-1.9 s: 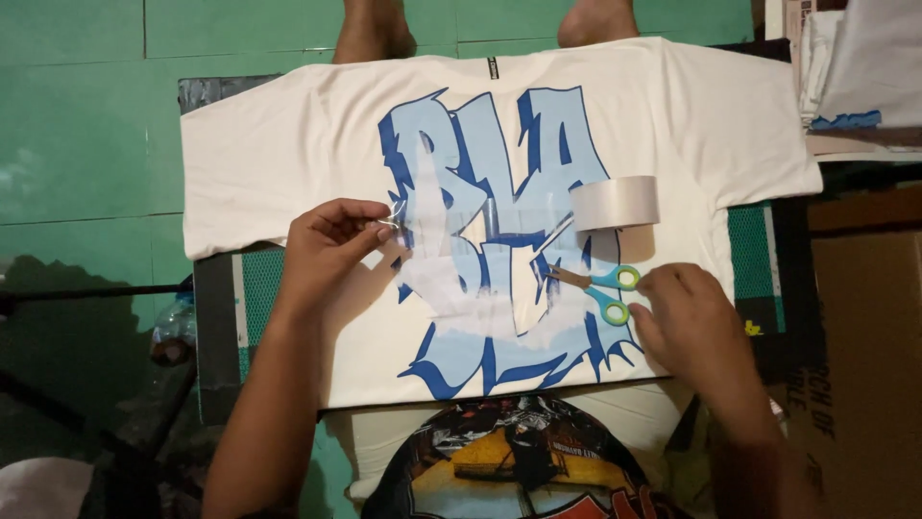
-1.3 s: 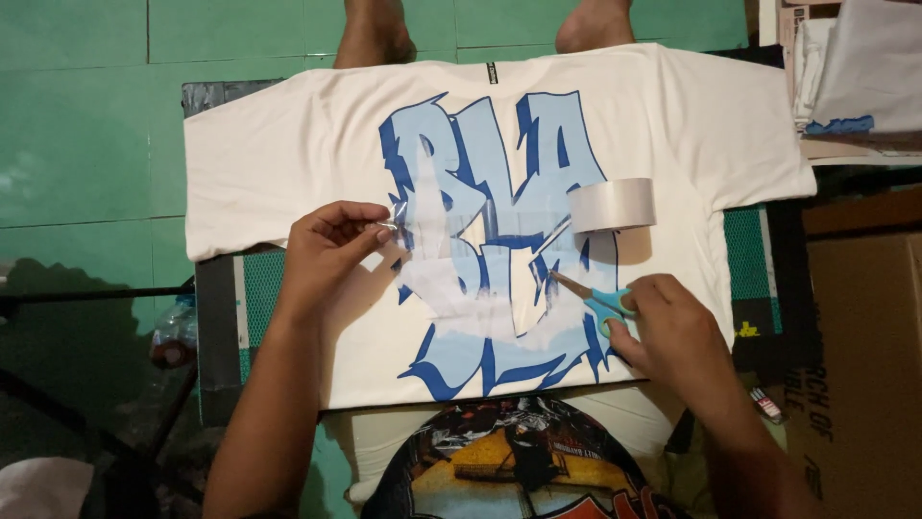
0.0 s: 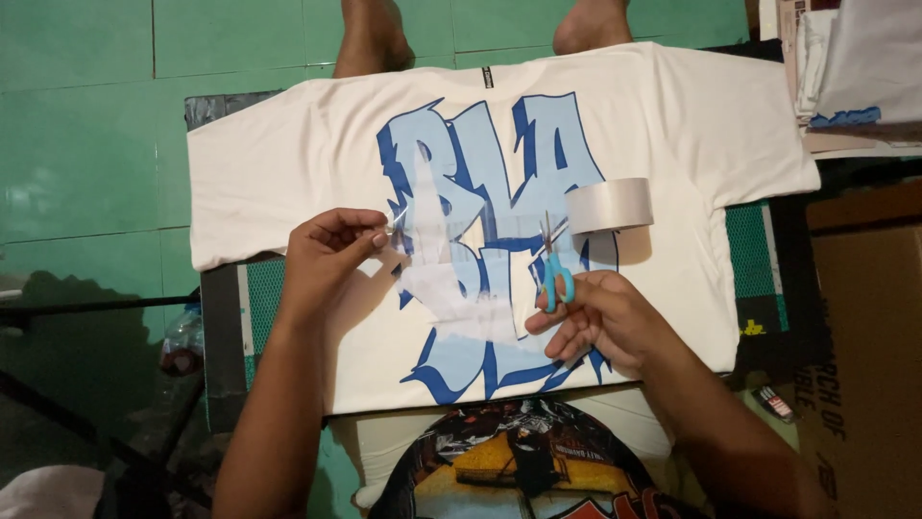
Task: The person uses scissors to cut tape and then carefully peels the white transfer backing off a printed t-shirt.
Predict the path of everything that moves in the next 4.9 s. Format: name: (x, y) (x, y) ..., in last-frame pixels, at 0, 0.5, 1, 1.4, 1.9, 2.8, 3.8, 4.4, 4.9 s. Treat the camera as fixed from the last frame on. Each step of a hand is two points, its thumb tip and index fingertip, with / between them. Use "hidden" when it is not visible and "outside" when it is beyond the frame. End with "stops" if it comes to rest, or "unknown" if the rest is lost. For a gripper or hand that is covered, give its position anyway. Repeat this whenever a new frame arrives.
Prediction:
blue and green scissors: (553, 264) (554, 256) (550, 259) (549, 260) (551, 260) (567, 270) (583, 291) (583, 292) (588, 303)
strip of clear tape: (475, 223) (475, 224) (473, 223) (472, 223) (471, 223) (472, 228) (462, 240) (414, 241) (398, 256)
left hand: (390, 239)/(382, 219) (388, 238)/(383, 219) (387, 238)/(382, 220) (389, 238)/(381, 220) (386, 236)/(380, 218) (389, 236)/(381, 218) (387, 242)/(380, 223) (376, 250)/(356, 237) (364, 239)/(346, 201)
right hand: (564, 277)/(541, 308) (566, 269)/(540, 301) (553, 274)/(541, 303) (546, 282)/(543, 306) (550, 277)/(543, 309) (576, 289)/(574, 322) (585, 318)/(635, 314) (589, 313)/(622, 330) (596, 327)/(635, 332)

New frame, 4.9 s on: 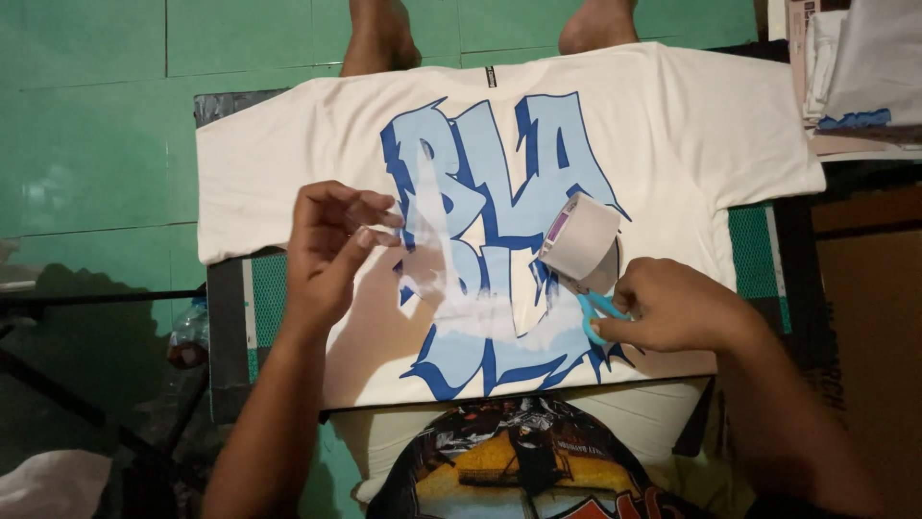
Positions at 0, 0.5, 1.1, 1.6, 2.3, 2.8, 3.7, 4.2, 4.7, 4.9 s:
blue and green scissors: (589, 301) (586, 314) (711, 296) stops
roll of clear tape: (579, 238) (579, 238) (579, 238) (560, 274) (774, 241) (768, 245) (755, 251) stops
strip of clear tape: (401, 249) (376, 245) (355, 243) (359, 245) (384, 246) (380, 253) (386, 252) (464, 212) (460, 198) (433, 197)
left hand: (367, 233)/(349, 195) (294, 252)/(379, 196) (279, 244)/(374, 198) (278, 232)/(389, 201) (296, 228)/(409, 201) (289, 220)/(398, 199) (306, 212)/(389, 190) (364, 224)/(370, 212) (427, 250)/(412, 217) (404, 264)/(381, 241)
right hand: (597, 325)/(636, 330) (589, 334)/(624, 318) (603, 294)/(622, 215) (601, 254)/(575, 228) (790, 253)/(827, 228) unknown

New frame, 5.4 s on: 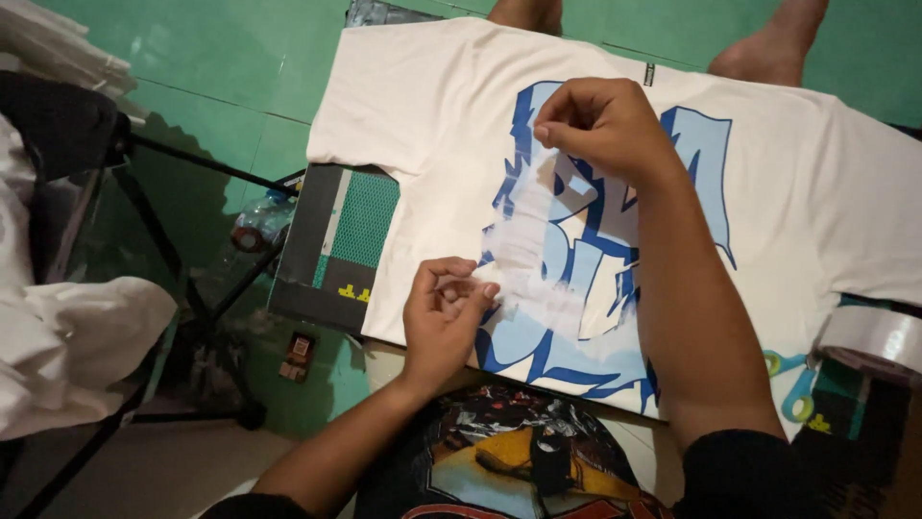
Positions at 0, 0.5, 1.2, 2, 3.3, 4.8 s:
strip of clear tape: (519, 209) (513, 213) (519, 215) (533, 207) (550, 196) (515, 226)
left hand: (491, 289)/(472, 272) (486, 283)/(465, 266) (480, 290)/(457, 266) (480, 281)/(464, 265) (542, 156)/(551, 127) (491, 295)/(479, 274)
right hand: (535, 131)/(539, 131) (529, 136)/(530, 135) (546, 151)/(537, 134) (582, 141)/(589, 57) (588, 146)/(590, 73) (536, 145)/(529, 145)

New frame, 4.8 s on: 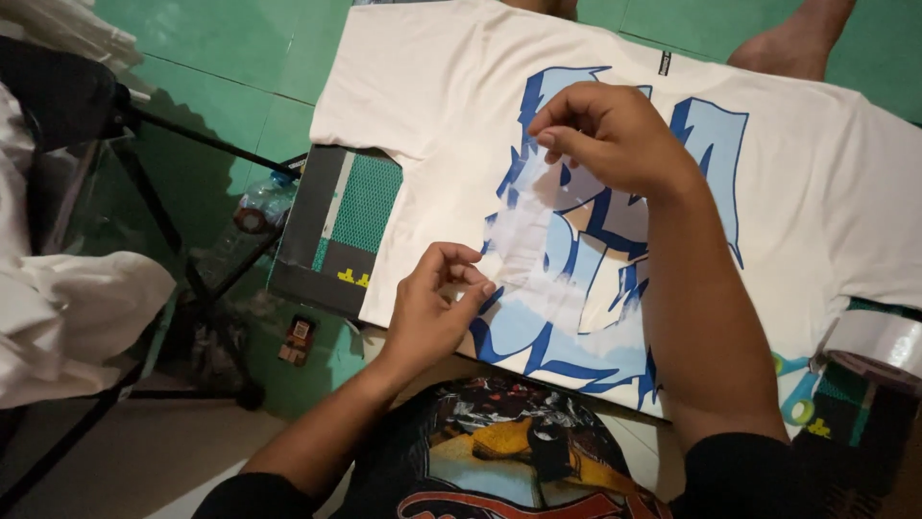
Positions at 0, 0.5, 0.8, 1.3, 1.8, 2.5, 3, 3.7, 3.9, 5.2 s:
strip of clear tape: (516, 216) (512, 216) (503, 211) (504, 209) (504, 205) (503, 203) (504, 202) (504, 201) (503, 201) (525, 164)
left hand: (489, 285)/(478, 264) (491, 284)/(464, 256) (481, 277)/(471, 275) (485, 272)/(484, 272) (484, 270)/(481, 269) (486, 269)/(478, 263) (489, 271)/(477, 261) (493, 268)/(477, 284) (493, 269)/(490, 259) (563, 274)/(523, 176)
right hand: (540, 133)/(534, 133) (529, 132)/(527, 137) (523, 133)/(523, 137) (527, 136)/(526, 137) (525, 133)/(525, 134) (524, 129)/(524, 130) (525, 129)/(523, 133) (526, 126)/(526, 127) (525, 125)/(525, 128) (522, 121)/(527, 109)

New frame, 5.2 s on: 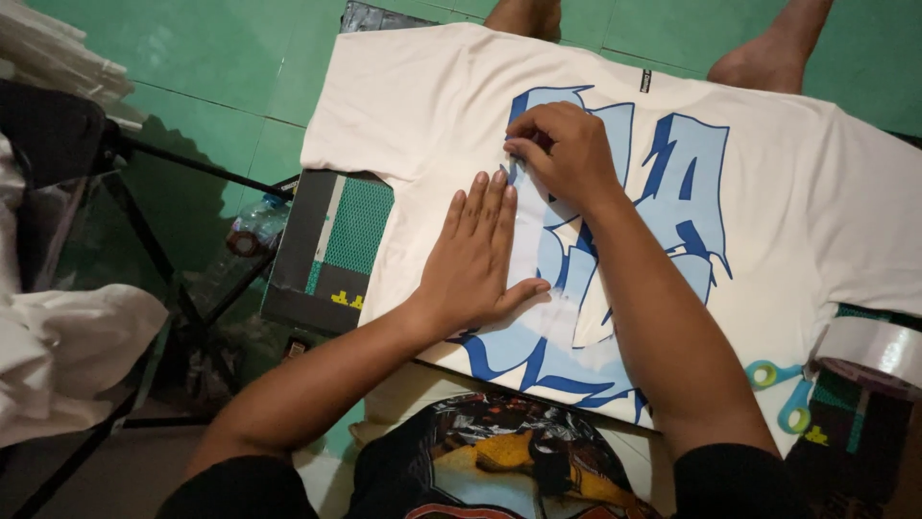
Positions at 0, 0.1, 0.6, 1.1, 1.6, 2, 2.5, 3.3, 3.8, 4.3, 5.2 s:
strip of clear tape: (510, 180) (510, 180) (507, 182) (481, 191) stops
left hand: (553, 286)/(510, 190) (551, 286)/(510, 190) (538, 297)/(504, 207) (536, 298)/(502, 208) (554, 278)/(505, 203) (563, 239)/(523, 160) (532, 217)/(516, 148) (507, 273)/(528, 162) (496, 292)/(522, 149) (494, 288)/(519, 143) (489, 289)/(510, 156)
right hand: (507, 136)/(512, 125) (508, 136)/(513, 126) (520, 120)/(514, 116) (504, 93)/(489, 48) (504, 92)/(489, 46) (505, 92)/(489, 49) (507, 91)/(490, 48) (505, 204)/(515, 193) (493, 206)/(500, 210) (492, 194)/(502, 199) (488, 224)/(493, 218)

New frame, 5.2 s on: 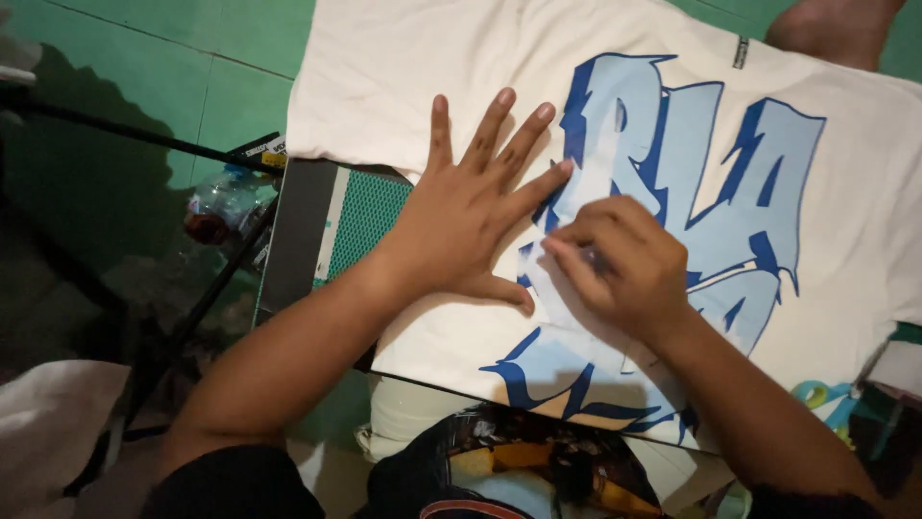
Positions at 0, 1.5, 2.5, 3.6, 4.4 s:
left hand: (541, 318)/(579, 156) (520, 324)/(570, 151) (519, 324)/(569, 151) (509, 320)/(577, 161) (507, 324)/(575, 161)
right hand: (546, 243)/(554, 237) (537, 247)/(548, 254) (545, 267)/(559, 275) (551, 251)/(563, 259) (554, 204)/(569, 210)

